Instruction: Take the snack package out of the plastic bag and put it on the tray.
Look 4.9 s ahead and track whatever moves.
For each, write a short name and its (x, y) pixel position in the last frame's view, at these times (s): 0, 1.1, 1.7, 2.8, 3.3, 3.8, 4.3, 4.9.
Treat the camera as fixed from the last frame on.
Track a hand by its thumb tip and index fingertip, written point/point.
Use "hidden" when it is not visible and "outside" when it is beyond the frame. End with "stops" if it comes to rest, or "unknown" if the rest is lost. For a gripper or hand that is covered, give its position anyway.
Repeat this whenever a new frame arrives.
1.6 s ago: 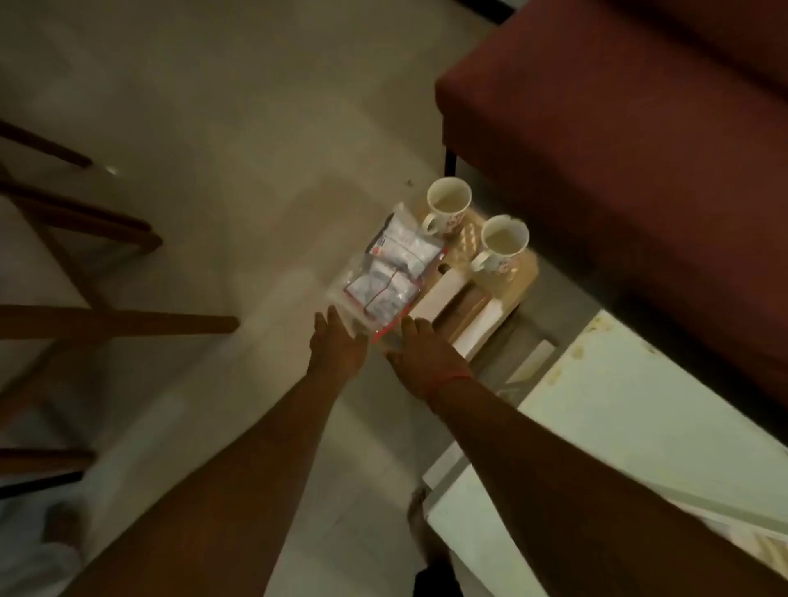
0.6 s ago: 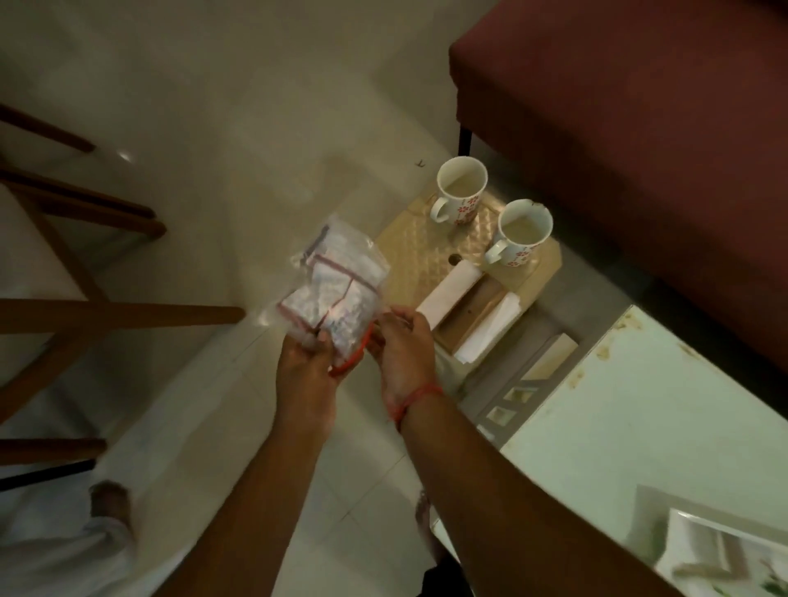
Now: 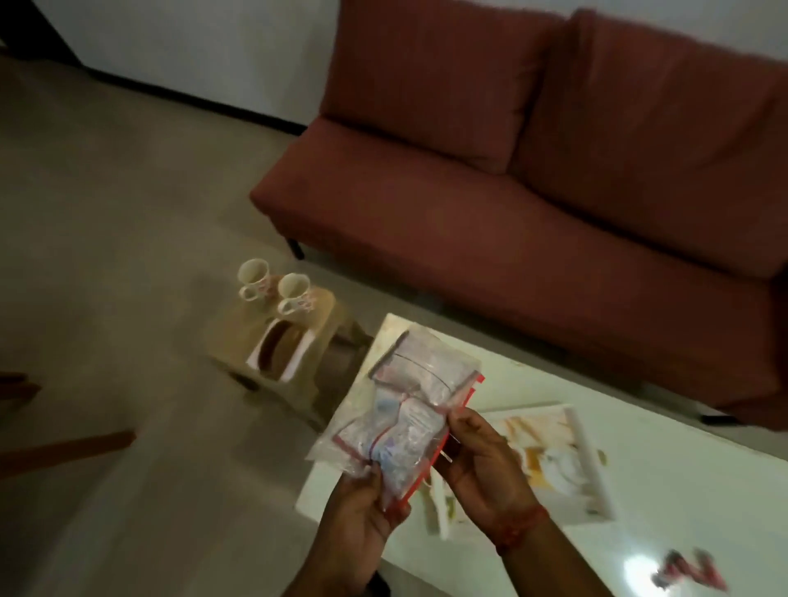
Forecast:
clear zip bag with red seal: (400, 416) (520, 504) (491, 525) outside outside outside (614, 583) outside
dark salted peanuts packet: (425, 367) (568, 488) hidden hidden hidden hidden hidden hidden
red and yellow aloo bhujia packet: (392, 437) (491, 498) hidden hidden hidden hidden hidden hidden
left hand: (385, 470)/(388, 450) (441, 499)/(473, 522) (443, 496)/(436, 453) outside/(680, 589) outside (622, 584)/(610, 536) (467, 443)/(490, 444) outside
right hand: (449, 414)/(431, 406) (599, 504)/(582, 524) (591, 485)/(554, 499) outside outside outside outside outside

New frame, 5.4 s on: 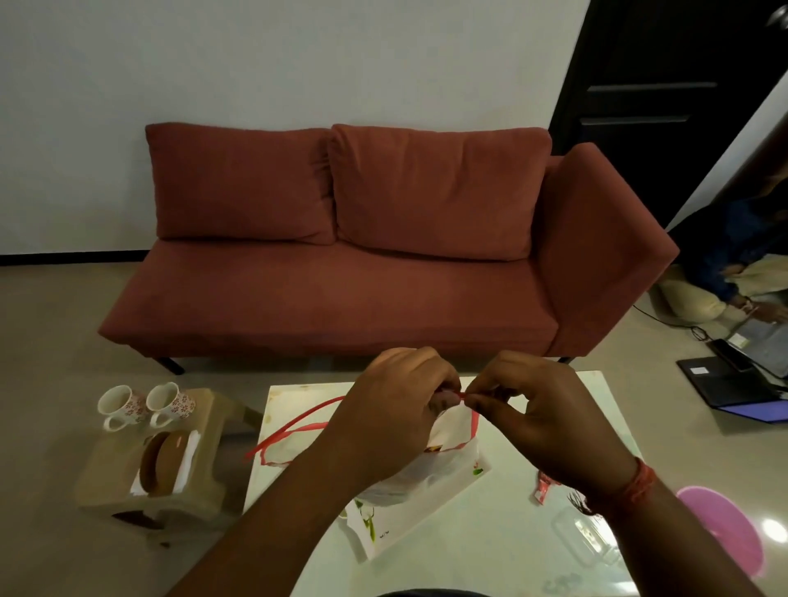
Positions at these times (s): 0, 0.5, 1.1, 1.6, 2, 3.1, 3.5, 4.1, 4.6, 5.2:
clear zip bag with red seal: (425, 462) (446, 431) (464, 435) (459, 468) (442, 486) (442, 468) (477, 479) (423, 502) (404, 503) (425, 501)
red and yellow aloo bhujia packet: hidden hidden hidden hidden hidden hidden hidden hidden (405, 489) (430, 478)
left hand: (457, 394)/(451, 392) (387, 389)/(387, 390) (364, 430)/(363, 431) (445, 443)/(447, 433) (434, 421)/(429, 433) (415, 397)/(414, 404) (455, 421)/(455, 429) (420, 420)/(416, 422) (399, 438)/(392, 439) (391, 450)/(387, 456)
right hand: (467, 403)/(469, 405) (523, 385)/(525, 389) (570, 376)/(568, 377) (527, 389)/(521, 392) (517, 393)/(512, 387) (412, 474)/(399, 464) unknown

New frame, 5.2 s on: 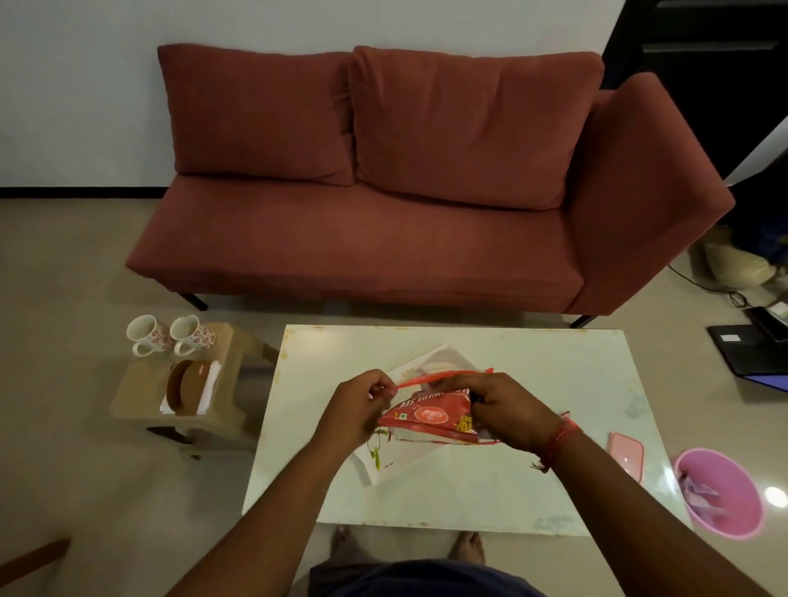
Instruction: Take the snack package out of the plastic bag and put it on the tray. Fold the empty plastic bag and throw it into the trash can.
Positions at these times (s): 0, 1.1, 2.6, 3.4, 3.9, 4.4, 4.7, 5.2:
clear zip bag with red seal: (425, 437) (340, 408) (343, 409) (418, 369) (553, 425) (589, 450) (586, 437) (488, 382)
dark salted peanuts packet: hidden (467, 369) hidden hidden hidden hidden hidden (411, 422)
red and yellow aloo bhujia packet: (431, 416) (491, 326) hidden hidden hidden hidden hidden hidden
left hand: (395, 388)/(391, 393) (322, 385)/(325, 388) (325, 348)/(331, 363) (352, 291)/(364, 301) (499, 333)/(534, 337) (546, 339)/(534, 340) (531, 314)/(531, 323) (402, 266)/(417, 285)
right hand: (464, 404)/(432, 389) (489, 352)/(483, 332) (398, 352)/(406, 312) (523, 350)/(515, 303) (521, 324)/(505, 312) (547, 348)/(550, 341) (553, 345)/(548, 339) (601, 375)/(585, 379)

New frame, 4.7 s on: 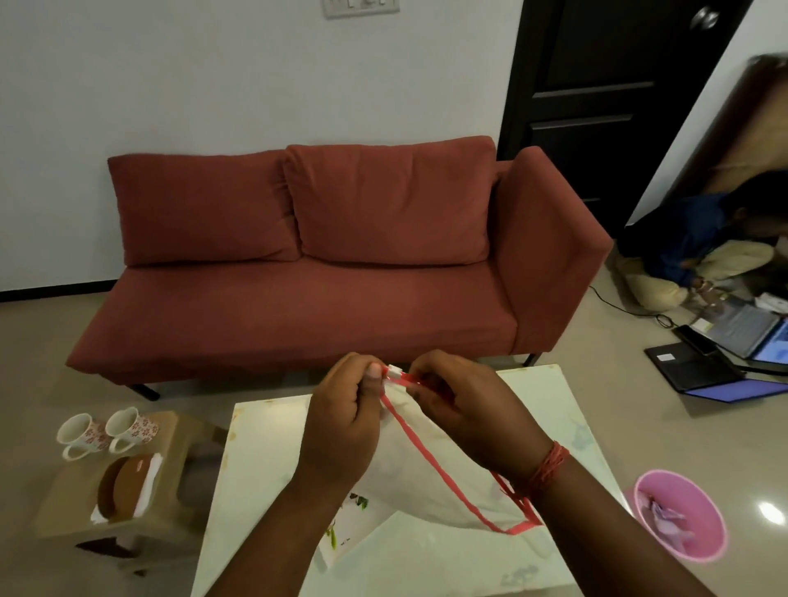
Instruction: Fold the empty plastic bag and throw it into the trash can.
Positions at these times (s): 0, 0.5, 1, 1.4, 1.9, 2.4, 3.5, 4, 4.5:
clear zip bag with red seal: (437, 468) (364, 430) (393, 454) (407, 474) (403, 421) (467, 426) (698, 452) (620, 368) (628, 388)
left hand: (377, 365)/(387, 372) (278, 337)/(293, 352) (263, 342)/(327, 353) (364, 410)/(364, 404) (327, 376)/(332, 370) (395, 389)/(399, 382) (658, 413)/(663, 397) (651, 366)/(555, 334) (614, 361)/(606, 348)
right hand: (406, 389)/(404, 384) (462, 410)/(447, 416) (466, 397)/(454, 387) (446, 447)/(452, 418) (466, 424)/(469, 421) (548, 411)/(522, 406) (737, 384)/(705, 346) (641, 371)/(630, 354) (661, 375)/(645, 357)

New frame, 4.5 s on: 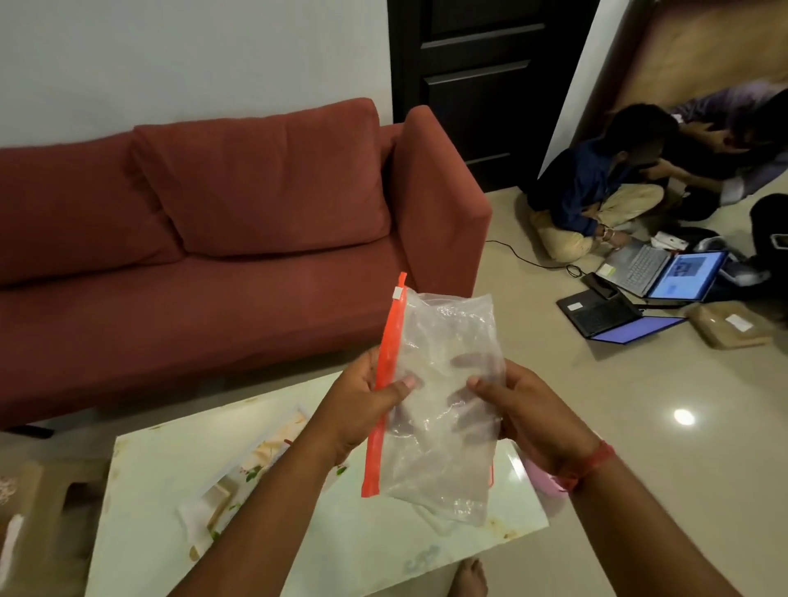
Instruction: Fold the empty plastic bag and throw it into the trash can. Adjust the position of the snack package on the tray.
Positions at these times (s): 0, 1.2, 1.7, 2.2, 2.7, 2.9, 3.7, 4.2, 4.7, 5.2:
clear zip bag with red seal: (437, 400) (542, 441) (564, 448) (566, 459) (566, 459) (566, 459) (566, 459) (566, 459) hidden hidden
dark salted peanuts packet: (259, 505) (259, 505) (259, 505) (259, 505) (259, 505) (259, 505) (263, 510) (331, 460) (335, 452) (324, 451)
left hand: (416, 375)/(413, 358) (480, 433)/(485, 406) (491, 489)/(490, 476) (444, 521)/(458, 500) (351, 543)/(320, 521) (298, 562)/(260, 535) (253, 512)/(242, 496) (265, 485)/(263, 483) (293, 484)/(265, 466) (269, 481)/(273, 462)
right hand: (467, 381)/(454, 362) (581, 460)/(572, 434) (581, 453)/(588, 439) (565, 474)/(586, 468) (439, 460)/(450, 428) (364, 487)/(372, 446) (266, 505)/(262, 496) (327, 447)/(337, 449) (343, 433)/(353, 427) (304, 477)/(303, 466)

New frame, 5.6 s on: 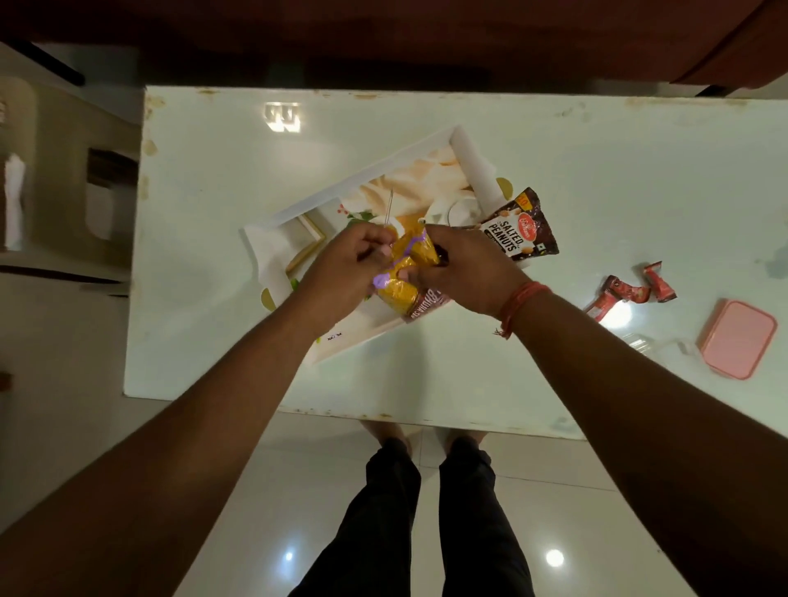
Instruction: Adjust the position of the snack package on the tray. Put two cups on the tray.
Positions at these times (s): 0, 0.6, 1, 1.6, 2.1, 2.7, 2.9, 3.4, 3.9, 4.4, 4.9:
red and yellow aloo bhujia packet: (410, 273) (401, 257) (431, 257) (456, 191) (461, 172) (468, 166) (464, 170) (464, 170) hidden hidden hidden
left hand: (387, 249)/(394, 242) (393, 256)/(401, 256) (381, 237)/(397, 248) (421, 196)/(430, 211) (421, 201)/(426, 197) (446, 207)/(438, 188) (407, 231)/(399, 198) (206, 246)/(167, 189) outside outside outside
right hand: (401, 272)/(411, 259) (435, 233)/(443, 239) (431, 261)/(440, 230) (464, 187)/(466, 158) (479, 165)/(487, 130) (495, 151)/(509, 111) (505, 167)/(516, 134) (273, 222)/(270, 165) outside outside outside

